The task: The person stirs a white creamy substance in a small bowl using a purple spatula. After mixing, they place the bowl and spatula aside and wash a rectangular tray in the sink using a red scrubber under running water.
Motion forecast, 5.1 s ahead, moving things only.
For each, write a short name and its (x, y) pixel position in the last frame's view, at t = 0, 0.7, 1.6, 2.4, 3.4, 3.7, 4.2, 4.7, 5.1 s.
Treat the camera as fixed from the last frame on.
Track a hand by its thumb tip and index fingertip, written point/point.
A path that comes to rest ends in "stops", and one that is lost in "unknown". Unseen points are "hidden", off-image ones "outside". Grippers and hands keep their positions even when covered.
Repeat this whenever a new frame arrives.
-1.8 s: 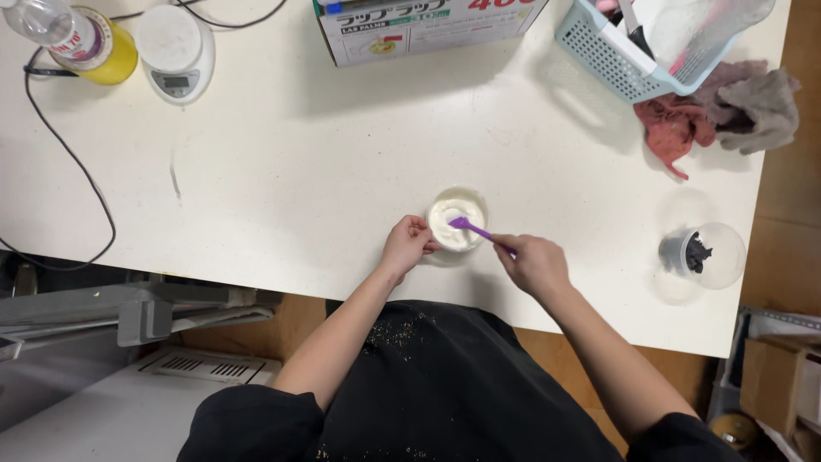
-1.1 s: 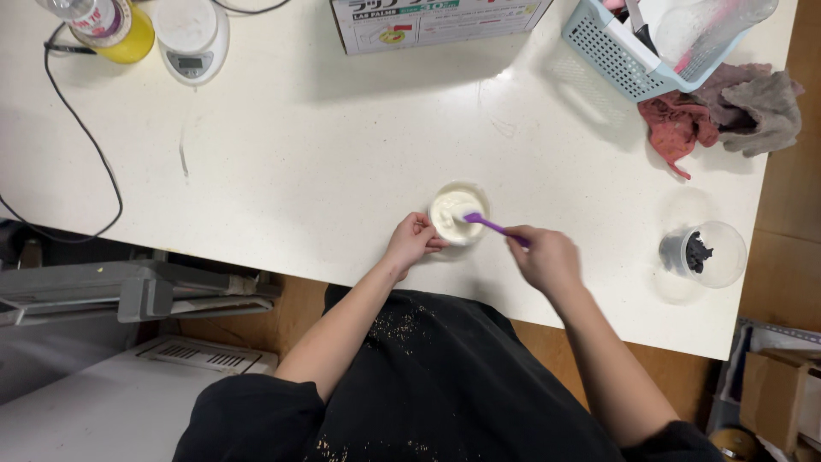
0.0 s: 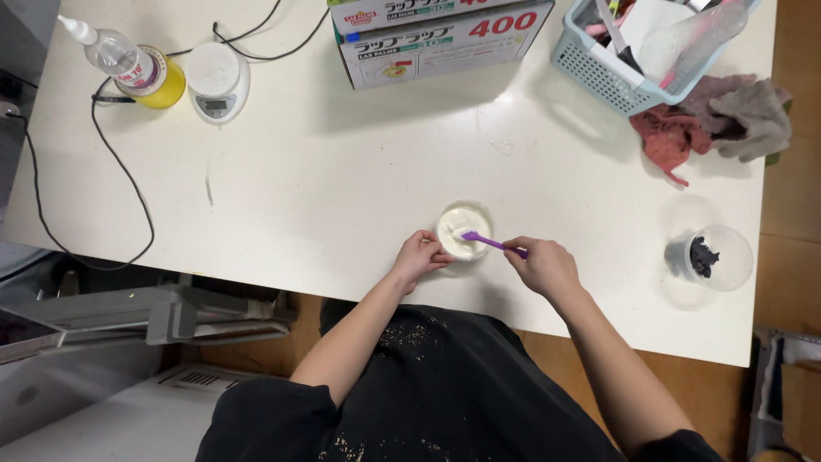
right hand: (511, 255)/(511, 252) (499, 257)/(499, 253) (508, 259)/(510, 257) (524, 251)/(534, 262) (517, 262)/(508, 278) (527, 256)/(520, 269) (529, 254)/(529, 257) (510, 250)/(516, 256) (506, 244)/(512, 248)

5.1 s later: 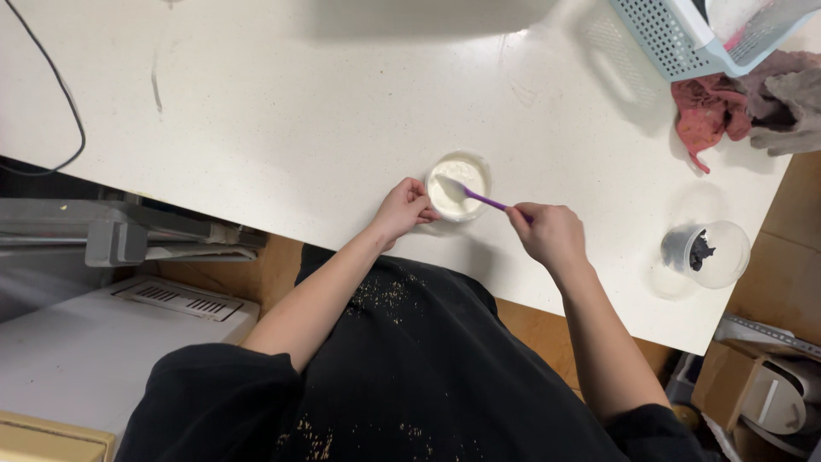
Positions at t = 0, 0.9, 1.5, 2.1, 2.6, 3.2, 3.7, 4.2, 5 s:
right hand: (510, 211)/(515, 216) (508, 220)/(514, 227) (505, 209)/(511, 217) (505, 210)/(510, 218) (503, 217)/(511, 227) (504, 219)/(512, 228) (506, 218)/(517, 227) (511, 221)/(513, 216) (496, 209)/(495, 202)

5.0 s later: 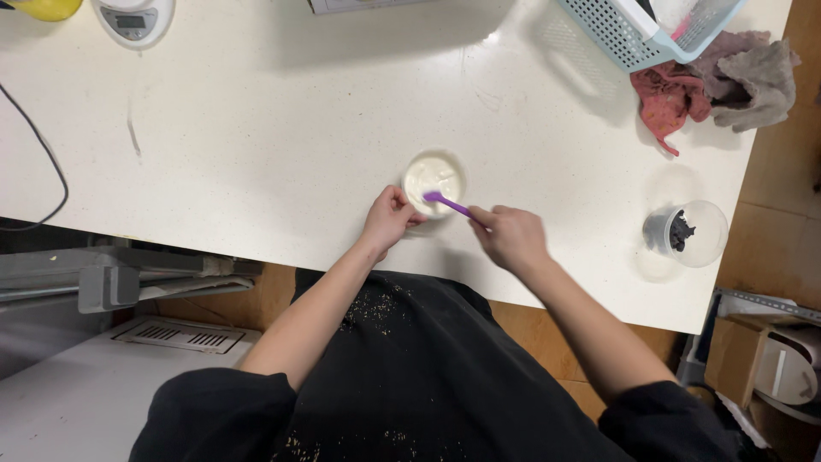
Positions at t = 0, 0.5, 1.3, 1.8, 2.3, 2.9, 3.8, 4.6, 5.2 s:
purple spatula: (454, 207) (452, 192) (474, 201) (460, 217) (448, 201) (447, 199) (469, 191) (456, 205) (477, 202)
right hand: (474, 212)/(472, 206) (477, 210)/(479, 206) (482, 216)/(487, 214) (476, 222)/(474, 215) (476, 218)/(478, 215) (479, 213)/(484, 212) (492, 210)/(496, 203) (476, 216)/(480, 212) (504, 217)/(501, 219)

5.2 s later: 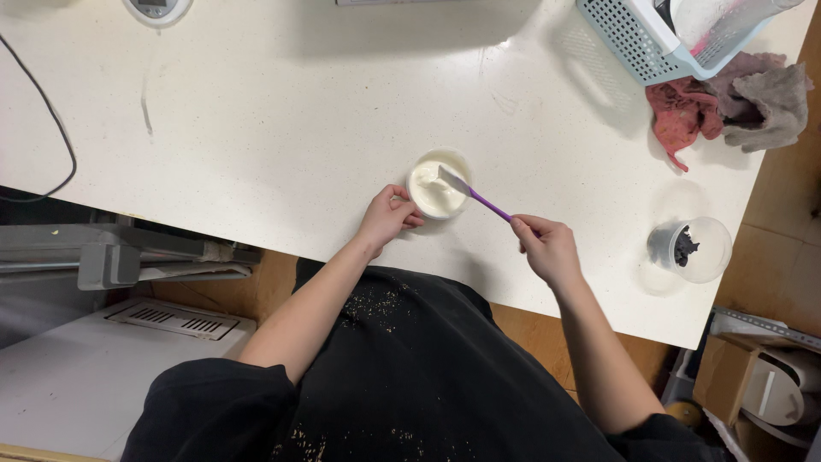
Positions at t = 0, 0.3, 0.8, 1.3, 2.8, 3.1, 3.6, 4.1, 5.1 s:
purple spatula: (486, 204) (480, 211) (505, 230) (503, 209) (477, 218) (497, 236) (492, 219) (497, 217) (475, 221)
left hand: (411, 204)/(411, 200) (411, 194)/(404, 173) stops
right hand: (513, 221)/(509, 223) (503, 237)/(499, 225) (532, 256)/(522, 242) (534, 231)/(524, 228) (503, 249)/(497, 233) (526, 270)/(519, 254) (517, 245)/(506, 241) (523, 250)/(518, 236) (506, 242)/(492, 251)

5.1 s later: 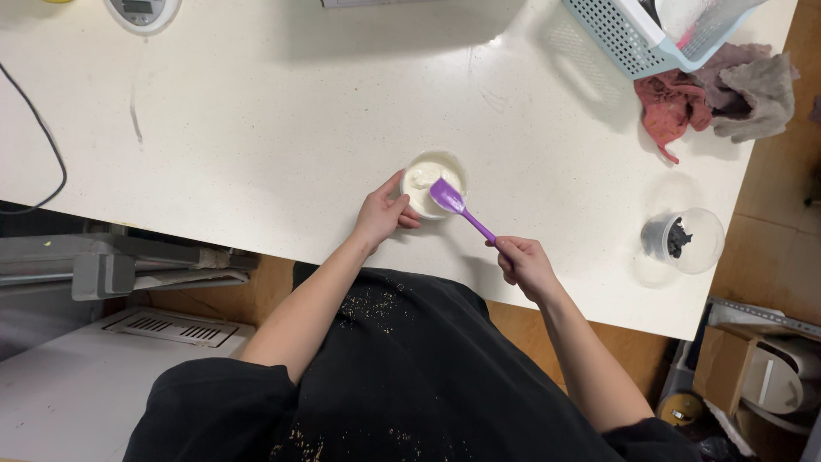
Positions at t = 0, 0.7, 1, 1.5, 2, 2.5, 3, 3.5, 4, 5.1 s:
purple spatula: (468, 218) (490, 210) (476, 213) (480, 202) (494, 221) (472, 218) (495, 237) (469, 213) (504, 247) (543, 192)
right hand: (499, 238)/(486, 247) (518, 243)/(512, 233) (494, 244)/(496, 235) (499, 241)/(498, 221) (517, 255)/(513, 238) (500, 247)/(486, 249) (524, 262)/(511, 272) (493, 241)/(491, 229) (527, 275)/(526, 264) (555, 232)/(546, 228)

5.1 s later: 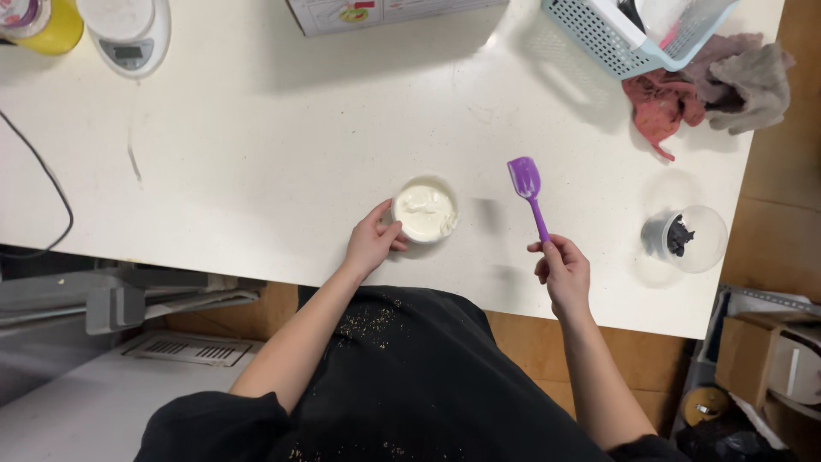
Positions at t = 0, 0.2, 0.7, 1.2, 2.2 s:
purple spatula: (534, 204) (548, 197) (578, 202) (596, 233) (611, 234)
small bowl of white cream: (425, 210) (424, 213) (420, 214) (417, 212) (384, 226)
left hand: (398, 224)/(390, 200) (397, 223)/(390, 202) (396, 224)/(396, 201) (394, 229)/(401, 207) (366, 249)/(370, 225)
right hand: (548, 244)/(540, 240) (554, 236)/(550, 231) (565, 235)/(569, 231) (573, 249)/(577, 246) (579, 230)/(584, 232)

